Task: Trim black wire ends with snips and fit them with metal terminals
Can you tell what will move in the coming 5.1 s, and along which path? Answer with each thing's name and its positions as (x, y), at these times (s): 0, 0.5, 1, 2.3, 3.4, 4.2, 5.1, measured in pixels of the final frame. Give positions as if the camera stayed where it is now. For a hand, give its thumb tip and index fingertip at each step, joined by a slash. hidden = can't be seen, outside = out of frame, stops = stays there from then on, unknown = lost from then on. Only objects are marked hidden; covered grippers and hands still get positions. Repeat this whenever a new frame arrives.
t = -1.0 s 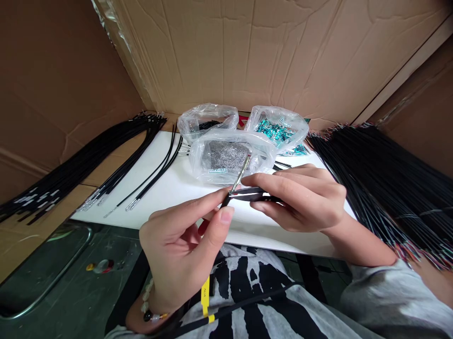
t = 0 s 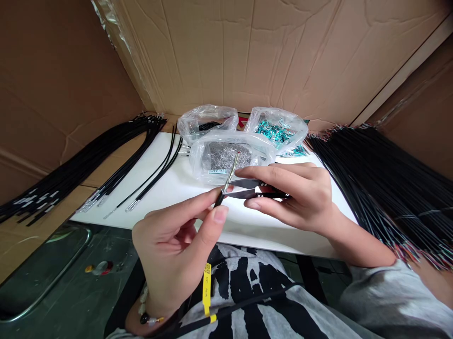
black thread snips: (258, 190) (257, 197) (270, 201) (258, 201) (270, 191) (261, 200) (265, 203)
black cable with stripped ends: (219, 200) (221, 203) (216, 201) (214, 213) (212, 200) (225, 208) (221, 208)
left hand: (213, 208)/(223, 191) (218, 214)/(224, 194) (221, 210)/(228, 190) (214, 212)/(229, 189) (212, 207)/(229, 196) (222, 211)/(243, 234) (221, 211)/(241, 215)
right hand: (244, 203)/(239, 180) (249, 207)/(242, 193) (253, 206)/(247, 192) (248, 211)/(245, 196) (262, 202)/(253, 192) (254, 209)/(248, 200) (252, 210)/(248, 197)

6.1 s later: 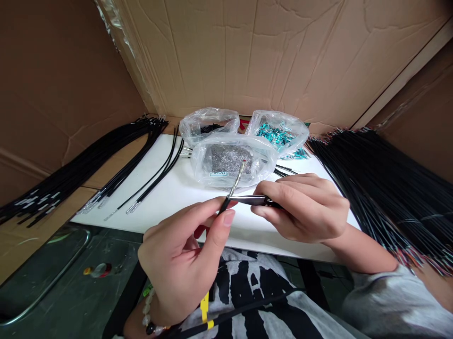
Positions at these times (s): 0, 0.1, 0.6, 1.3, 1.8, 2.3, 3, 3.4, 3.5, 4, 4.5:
black thread snips: (260, 201) (262, 199) (259, 198) (258, 200) (325, 174) (316, 159) (358, 145) (362, 140) (363, 145) (357, 144) (303, 159)
black cable with stripped ends: (224, 206) (223, 206) (223, 206) (223, 208) (231, 206) (215, 198) (216, 204) (220, 208) (219, 211) (216, 219) (223, 204)
left hand: (222, 210)/(230, 206) (223, 209)/(230, 204) (222, 209)/(227, 205) (222, 212)/(230, 206) (230, 209)/(240, 202) (215, 202)/(224, 197) (218, 209)/(226, 200) (222, 211)/(229, 203) (220, 214)/(228, 205) (219, 224)/(227, 214) (221, 207)/(238, 201)
right hand: (255, 208)/(252, 199) (257, 205)/(253, 199) (253, 205)/(250, 199) (251, 210)/(248, 200) (300, 184)/(294, 172) (297, 166)/(290, 156) (329, 149)/(316, 145) (334, 143)/(322, 138) (333, 148)/(320, 142) (319, 152)/(315, 142) (310, 178)/(272, 166)

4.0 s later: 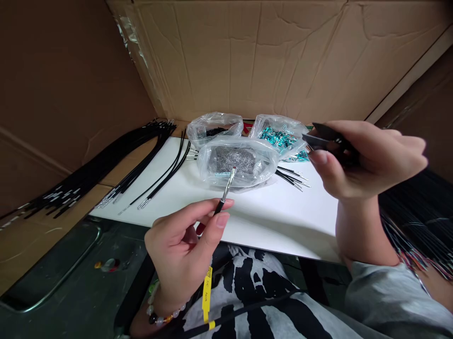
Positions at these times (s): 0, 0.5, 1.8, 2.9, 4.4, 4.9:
black thread snips: (333, 144) (289, 156) (250, 189) (244, 193) (375, 102) (252, 176)
black cable with stripped ends: (219, 207) (225, 196) (225, 196) (218, 197) hidden hidden
left hand: (221, 212)/(227, 203) (223, 198)/(238, 193) (227, 196)/(240, 202) (223, 203)/(221, 216) unknown
right hand: (303, 151)/(302, 142) (292, 171)/(266, 163) (242, 197)/(241, 187) (238, 197)/(239, 193) (359, 90)/(320, 90) (236, 175)/(215, 150)

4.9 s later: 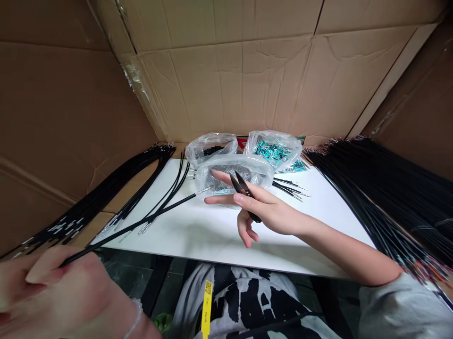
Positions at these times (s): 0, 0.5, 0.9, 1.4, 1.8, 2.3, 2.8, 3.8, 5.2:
black thread snips: (245, 196) (248, 188) (258, 190) (255, 207) (248, 231) (255, 188) (254, 216) (253, 198) (247, 180)
black cable with stripped ends: hidden (199, 239) (206, 236) (210, 238) (217, 231) (225, 215) (236, 254) (220, 221) (211, 231)
right hand: (228, 197)/(210, 174) (228, 195)/(211, 182) (243, 189)/(224, 166) (236, 193)/(227, 187) (236, 213)/(227, 217) (228, 212)/(237, 211) (250, 249)/(247, 244) (231, 199)/(233, 205) (237, 183)/(249, 188)

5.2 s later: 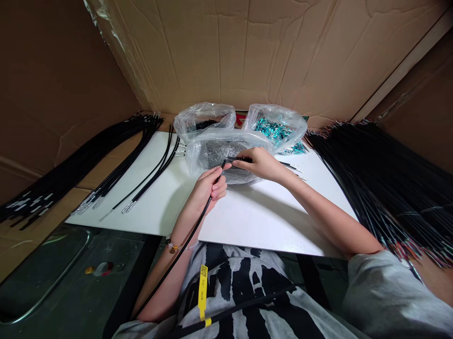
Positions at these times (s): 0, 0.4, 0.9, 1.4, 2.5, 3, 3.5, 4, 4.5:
black cable with stripped ends: (202, 214) (201, 210) (201, 211) (200, 213) (201, 219) (203, 223) stops
left hand: (225, 169)/(233, 170) (227, 162)/(231, 165) (226, 159)/(229, 164) (225, 159)/(227, 167) (226, 164)/(226, 159) (222, 166)/(222, 158) (222, 166)/(223, 159) (222, 165)/(223, 160) (223, 164)/(226, 176)
right hand: (233, 162)/(246, 168) (232, 158)/(248, 163) (233, 156)/(246, 163) (233, 156)/(241, 164) (233, 158)/(238, 164) (233, 159)/(240, 167) (233, 159)/(240, 168) (234, 158)/(237, 164) (232, 159)/(236, 164)

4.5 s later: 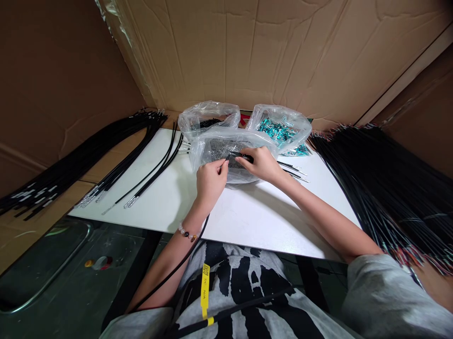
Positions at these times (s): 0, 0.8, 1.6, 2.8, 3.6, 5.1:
black thread snips: (246, 157) (245, 158) (248, 154) (255, 143) (280, 152) (261, 183)
black cable with stripped ends: (205, 223) (207, 224) (208, 212) (208, 213) (237, 194) (223, 223)
left hand: (227, 162)/(229, 174) (226, 165)/(229, 167) (226, 156)/(232, 163) (230, 158)/(231, 156) (241, 174)/(256, 187) (228, 189)/(249, 224)
right hand: (236, 158)/(239, 163) (237, 158)/(242, 168) (236, 153)/(239, 159) (241, 143)/(246, 148) (250, 161)/(249, 171) (258, 193)/(250, 184)

